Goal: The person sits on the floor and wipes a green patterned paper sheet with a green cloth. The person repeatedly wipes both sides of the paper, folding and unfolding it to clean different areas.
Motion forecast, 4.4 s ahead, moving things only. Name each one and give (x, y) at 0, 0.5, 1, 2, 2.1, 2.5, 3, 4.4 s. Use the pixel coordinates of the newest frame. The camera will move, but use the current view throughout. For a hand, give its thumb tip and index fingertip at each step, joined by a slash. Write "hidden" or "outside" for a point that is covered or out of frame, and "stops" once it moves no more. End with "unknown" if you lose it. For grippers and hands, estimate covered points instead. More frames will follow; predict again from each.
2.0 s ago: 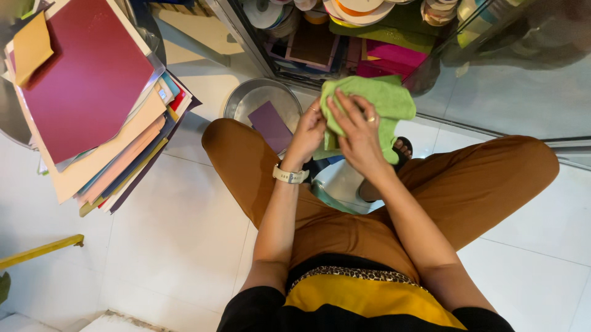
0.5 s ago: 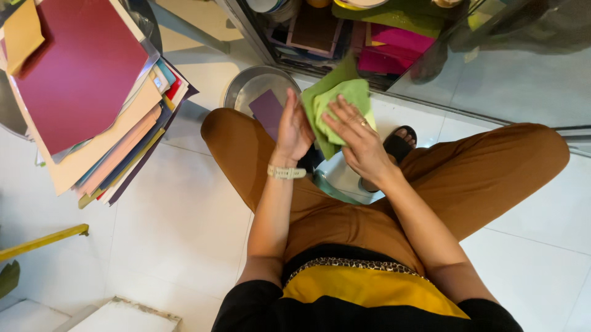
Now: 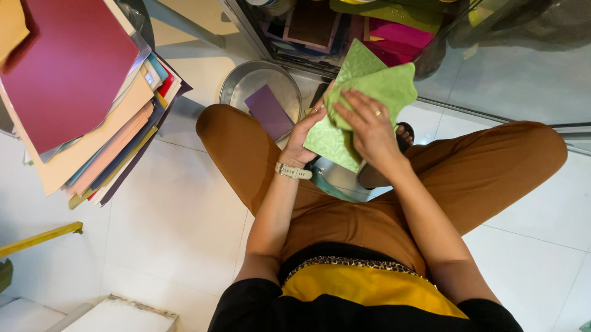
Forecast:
green cloth: (384, 92) (378, 103) (388, 130) (389, 87) (384, 84) (392, 94) (368, 91) (389, 121)
green patterned paper sheet: (344, 111) (351, 91) (352, 95) (346, 126) (345, 125) (347, 126) (341, 135) (348, 127)
left hand: (328, 112)/(337, 90) (334, 130)/(326, 84) (329, 124)/(329, 100) (339, 114)/(337, 89) (335, 113)/(336, 89) (338, 114)/(336, 89) (334, 118)/(336, 90) (335, 122)/(333, 95)
right hand: (362, 127)/(335, 110) (366, 130)/(346, 105) (396, 119)/(397, 81) (366, 106)/(345, 75) (375, 109)/(353, 74) (370, 113)/(343, 81) (360, 120)/(344, 90) (388, 85)/(393, 72)

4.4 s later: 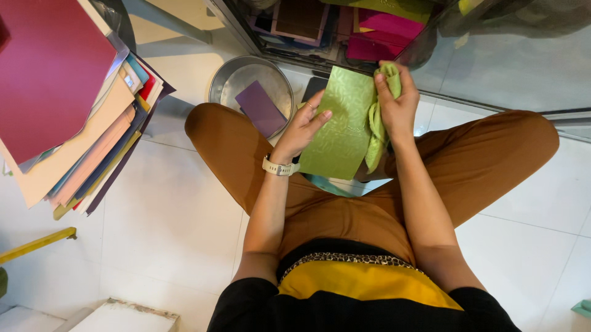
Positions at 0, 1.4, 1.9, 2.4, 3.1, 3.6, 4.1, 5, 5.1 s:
green cloth: (381, 115) (350, 134) (387, 123) (379, 132) (361, 98) (338, 102) (344, 86) (373, 81) (364, 90)
green patterned paper sheet: (341, 123) (329, 84) (295, 72) (332, 86) (325, 70) (317, 97) (326, 116) (319, 86) (322, 84)
green patterned paper sheet: hidden (341, 70) (379, 69) (374, 43) hidden hidden hidden (295, 54) (305, 51)
left hand: (327, 119)/(324, 91) (339, 98)/(324, 77) (253, 86)/(251, 83) (287, 87)/(289, 85) (304, 94)/(327, 91) (312, 106)/(311, 91) (331, 119)/(317, 85) (284, 103)/(271, 76) (290, 103)/(276, 74)
right hand: (379, 79)/(384, 65) (338, 116)/(342, 102) (394, 88)/(403, 70) (385, 93)/(391, 77) (314, 109)/(313, 77) (341, 105)/(330, 77) (325, 104)/(325, 75) (384, 95)/(384, 67) (346, 114)/(330, 82)

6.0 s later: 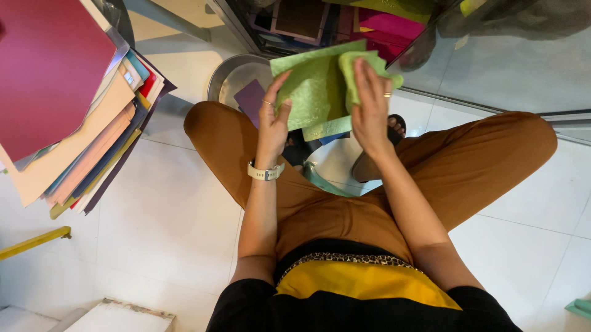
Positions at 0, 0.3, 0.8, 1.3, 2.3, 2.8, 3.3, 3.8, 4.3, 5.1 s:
green cloth: (362, 74) (368, 108) (336, 129) (324, 124) (346, 66) (350, 59) (350, 78) (317, 86) (322, 110) (316, 95)
green patterned paper sheet: (319, 90) (315, 88) (310, 82) (339, 46) (379, 12) (390, 5) stops
green patterned paper sheet: (300, 60) (287, 56) (287, 84) (266, 57) (287, 73) (300, 82) (299, 81) (319, 123) (301, 80) (302, 114)
left hand: (289, 104)/(287, 75) (273, 103)/(267, 76) (300, 100)/(290, 76) (250, 104)/(250, 83) (263, 104)/(264, 91) (276, 106)/(282, 91) (279, 98)/(265, 85) (311, 106)/(303, 83) (265, 103)/(266, 100) (292, 95)/(309, 78)
right hand: (363, 102)/(356, 67) (372, 103)/(368, 68) (334, 121)/(328, 98) (336, 78)/(338, 76) (367, 3)/(359, 17) outside/(349, 14) (353, 60)/(354, 53) (314, 94)/(311, 66) (297, 154)/(286, 137) (308, 126)/(303, 102)

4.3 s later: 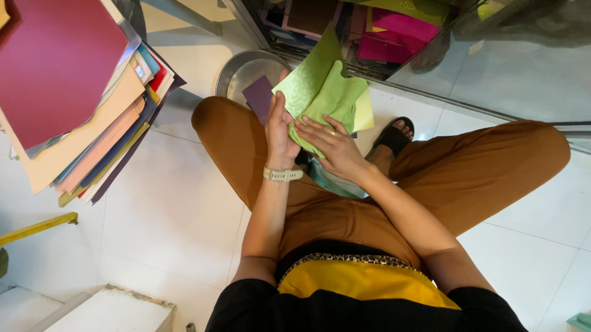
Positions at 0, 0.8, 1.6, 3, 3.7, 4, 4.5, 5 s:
green cloth: (331, 111) (325, 96) (355, 84) (388, 88) (385, 82) (379, 98) (385, 108) (397, 109)
green patterned paper sheet: (310, 78) (311, 114) (321, 124) (347, 117) (354, 115) (340, 120) (329, 129) (334, 130)
left hand: (274, 101)/(274, 97) (301, 94)/(320, 78) (326, 116)/(327, 95) (335, 119)/(326, 82) (342, 122)/(347, 103) (350, 100)/(346, 98) (349, 112)/(347, 109) (355, 111)/(349, 113)
right hand: (304, 154)/(294, 136) (316, 127)/(312, 102) (350, 96)/(352, 75) (339, 118)/(339, 90) (367, 86)/(382, 93) (361, 92)/(369, 96) (384, 78)/(379, 98) (389, 83)/(392, 91)

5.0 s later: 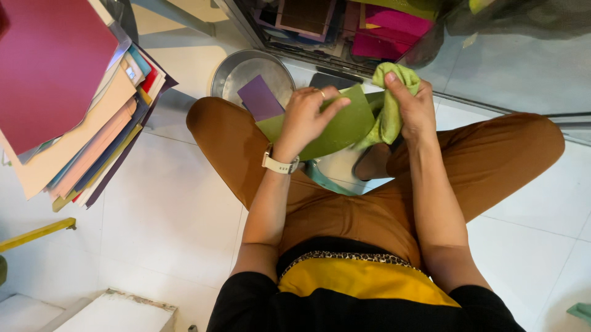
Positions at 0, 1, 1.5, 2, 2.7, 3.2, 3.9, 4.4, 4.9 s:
green cloth: (390, 103) (390, 121) (387, 91) (387, 104) (411, 75) (376, 96) (385, 120) (384, 112) (353, 103)
green patterned paper sheet: (328, 126) (313, 95) (333, 61) (342, 69) (342, 83) (348, 65) (327, 84) (335, 95) (348, 83)
left hand: (348, 107)/(343, 108) (304, 67)/(302, 80) (345, 90)/(300, 53) (309, 94)/(292, 71) (307, 101)/(296, 85) (305, 95)/(295, 92) (268, 89)/(270, 77) (318, 94)/(329, 69) (307, 105)/(324, 61)
right hand: (381, 78)/(384, 86) (394, 108)/(391, 100) (346, 109)/(349, 96) (354, 118)/(351, 83) (383, 91)/(399, 44) (315, 115)/(318, 86) (371, 79)/(375, 75) (358, 92)/(367, 83) (338, 110)/(330, 92)

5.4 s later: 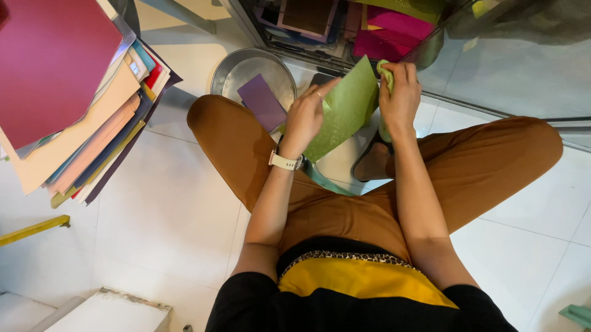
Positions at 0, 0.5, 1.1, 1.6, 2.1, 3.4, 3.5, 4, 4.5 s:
green cloth: (385, 88) (398, 124) (343, 142) (339, 107) (342, 73) (367, 69) (368, 71) (362, 118) (346, 103)
green patterned paper sheet: (342, 109) (314, 94) (340, 65) (325, 34) (368, 4) outside outside stops
left hand: (318, 111)/(342, 86) (277, 93)/(289, 58) (335, 83)/(335, 59) (337, 96)/(345, 84) (333, 63)/(336, 46) (345, 19)/outside (342, 17)/outside (336, 84)/(345, 62) (322, 125)/(318, 100)
right hand: (385, 79)/(384, 69) (351, 114)/(371, 72) (340, 96)/(340, 105) (322, 73)/(321, 74) (354, 15)/(377, 35) (369, 3)/(381, 1) (368, 8)/(378, 4) (341, 86)/(345, 77) (334, 130)/(330, 95)

